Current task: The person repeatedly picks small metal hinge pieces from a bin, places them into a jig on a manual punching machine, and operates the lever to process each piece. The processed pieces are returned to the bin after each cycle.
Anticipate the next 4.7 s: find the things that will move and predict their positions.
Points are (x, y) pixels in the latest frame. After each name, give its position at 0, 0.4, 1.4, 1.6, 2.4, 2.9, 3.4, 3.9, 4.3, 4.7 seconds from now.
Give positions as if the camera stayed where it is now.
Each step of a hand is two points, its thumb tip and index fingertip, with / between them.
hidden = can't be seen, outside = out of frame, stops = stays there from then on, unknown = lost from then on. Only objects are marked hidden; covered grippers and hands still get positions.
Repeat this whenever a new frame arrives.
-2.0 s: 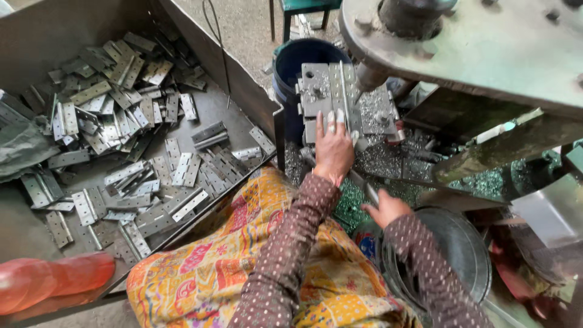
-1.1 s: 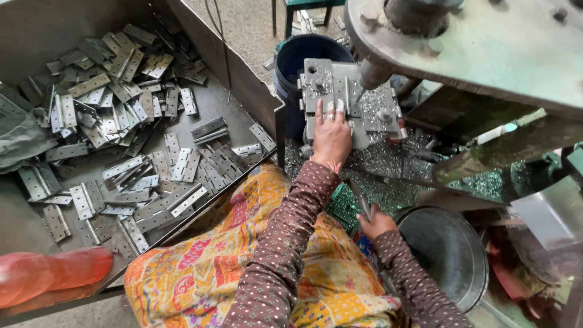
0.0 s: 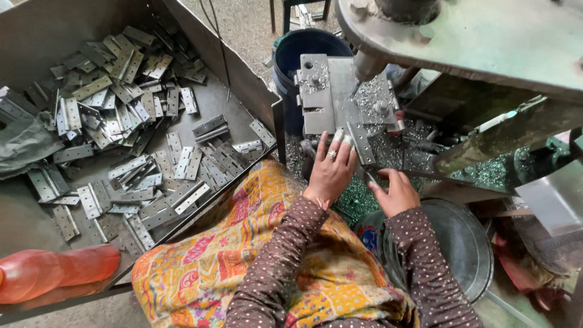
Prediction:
metal machine lever handle: (373, 181) (369, 181) (366, 196) (372, 184) (367, 199) (368, 193) (371, 184) stops
steel hinge with holes: (356, 144) (347, 119) (348, 109) (346, 107) (346, 101) (345, 90) (343, 77) (344, 82) stops
steel hinge with holes: (190, 199) (190, 199) (190, 199) (190, 199) (190, 199) (190, 199) (190, 199) (190, 199) (186, 194) (214, 166)
left hand: (353, 161)/(353, 148) (354, 130)/(354, 119) (348, 132)/(342, 116) (347, 130)/(341, 122) (347, 124)/(342, 122) (346, 114)/(341, 117) (345, 108)/(339, 111) (267, 164)/(262, 151) (193, 196)/(187, 191) (207, 183)/(205, 176)
right hand: (372, 185)/(382, 173) (370, 187)/(382, 176) (363, 208)/(376, 206) (366, 201)/(383, 194) (362, 206)/(374, 203) (363, 204)/(380, 203) (364, 199)/(381, 195) (373, 199)/(390, 199) (369, 197)/(385, 194) (367, 197)/(384, 194)

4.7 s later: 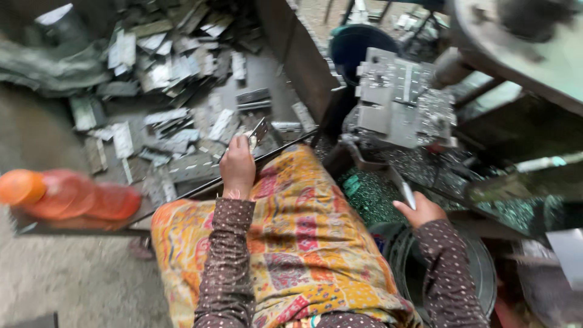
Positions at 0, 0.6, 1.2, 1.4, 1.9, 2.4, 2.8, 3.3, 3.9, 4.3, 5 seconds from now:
metal machine lever handle: (406, 192) (403, 196) (390, 206) (389, 206) (387, 203) (389, 201) (389, 204) (394, 201) (412, 193) (407, 192) (411, 196)
steel hinge with holes: (407, 84) (407, 84) (408, 76) (407, 78) (413, 69) (412, 58) hidden hidden hidden hidden hidden
steel hinge with holes: (258, 134) (407, 136) (406, 115) (405, 116) (409, 108) (408, 96) (407, 91) (409, 82) (411, 136) (426, 123) (409, 128)
left hand: (247, 149)/(246, 142) (401, 158)/(398, 132) (401, 132)/(396, 116) (401, 135)/(398, 116) (398, 136)/(396, 123) (400, 125)/(395, 122) (398, 117)/(391, 117) (403, 110)/(394, 114) (405, 159)/(405, 142) (436, 143)/(431, 139) (416, 150)/(401, 126)
right hand: (396, 204)/(412, 205) (392, 205)/(409, 207) (383, 212)/(396, 216) (381, 212)/(394, 215) (380, 213)/(390, 213) (381, 212)/(394, 211) (383, 212)/(393, 210) (386, 210)/(402, 213) (407, 193)/(418, 189) (408, 197)/(416, 194) (405, 199)/(414, 194)

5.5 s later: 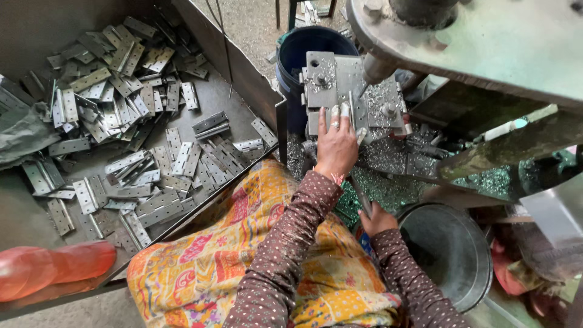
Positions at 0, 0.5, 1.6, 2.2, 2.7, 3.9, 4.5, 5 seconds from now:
metal machine lever handle: (364, 200) (363, 202) (369, 202) (392, 199) hidden (367, 188) (363, 196) (369, 190)
steel hinge with holes: (353, 109) (349, 102) (348, 81) (344, 87) (344, 87) (344, 87) (339, 74) (340, 66)
steel hinge with holes: (186, 159) (186, 159) (186, 159) (186, 159) (179, 164) (344, 122) (343, 111) (344, 101)
left hand: (349, 137)/(342, 121) (349, 125)/(344, 119) (352, 118)/(349, 119) (202, 174)/(193, 166) (192, 176)/(187, 170) (348, 153)/(342, 133) (344, 131)/(337, 115) (345, 124)/(341, 110)
right hand: (359, 213)/(370, 211) (359, 211)/(372, 208) (364, 210)/(378, 208) (360, 191)/(376, 192) (315, 187)/(329, 187) (356, 201)/(375, 199) (355, 208)/(370, 207) (362, 206)/(378, 204)

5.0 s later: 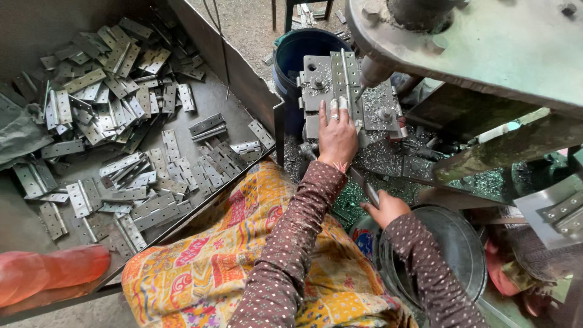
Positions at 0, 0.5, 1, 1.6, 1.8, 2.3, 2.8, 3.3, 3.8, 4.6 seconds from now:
metal machine lever handle: (371, 192) (371, 189) (368, 193) (371, 191) (376, 190) (372, 189) (373, 191) (364, 202) (361, 206) (365, 197)
steel hinge with holes: (349, 104) (348, 93) (348, 85) (349, 102) (361, 146) (352, 120) (358, 132) (355, 111) (350, 106) (349, 89)
left hand: (349, 126)/(345, 112) (346, 115)/(341, 116) (344, 119)/(341, 120) (354, 132)/(345, 132) (354, 164)/(353, 146) (354, 134)/(357, 118) (368, 150)/(351, 128) (354, 133)/(347, 119) (348, 126)/(343, 110) (346, 123)/(342, 119)
right hand: (364, 207)/(380, 206) (364, 205)/(380, 201) (362, 207)/(378, 205) (366, 201)/(377, 197) (368, 193)/(380, 185) (367, 195)/(380, 188) (365, 198)/(379, 190) (356, 214)/(367, 209) (356, 214)/(370, 210) (357, 209)/(372, 206)

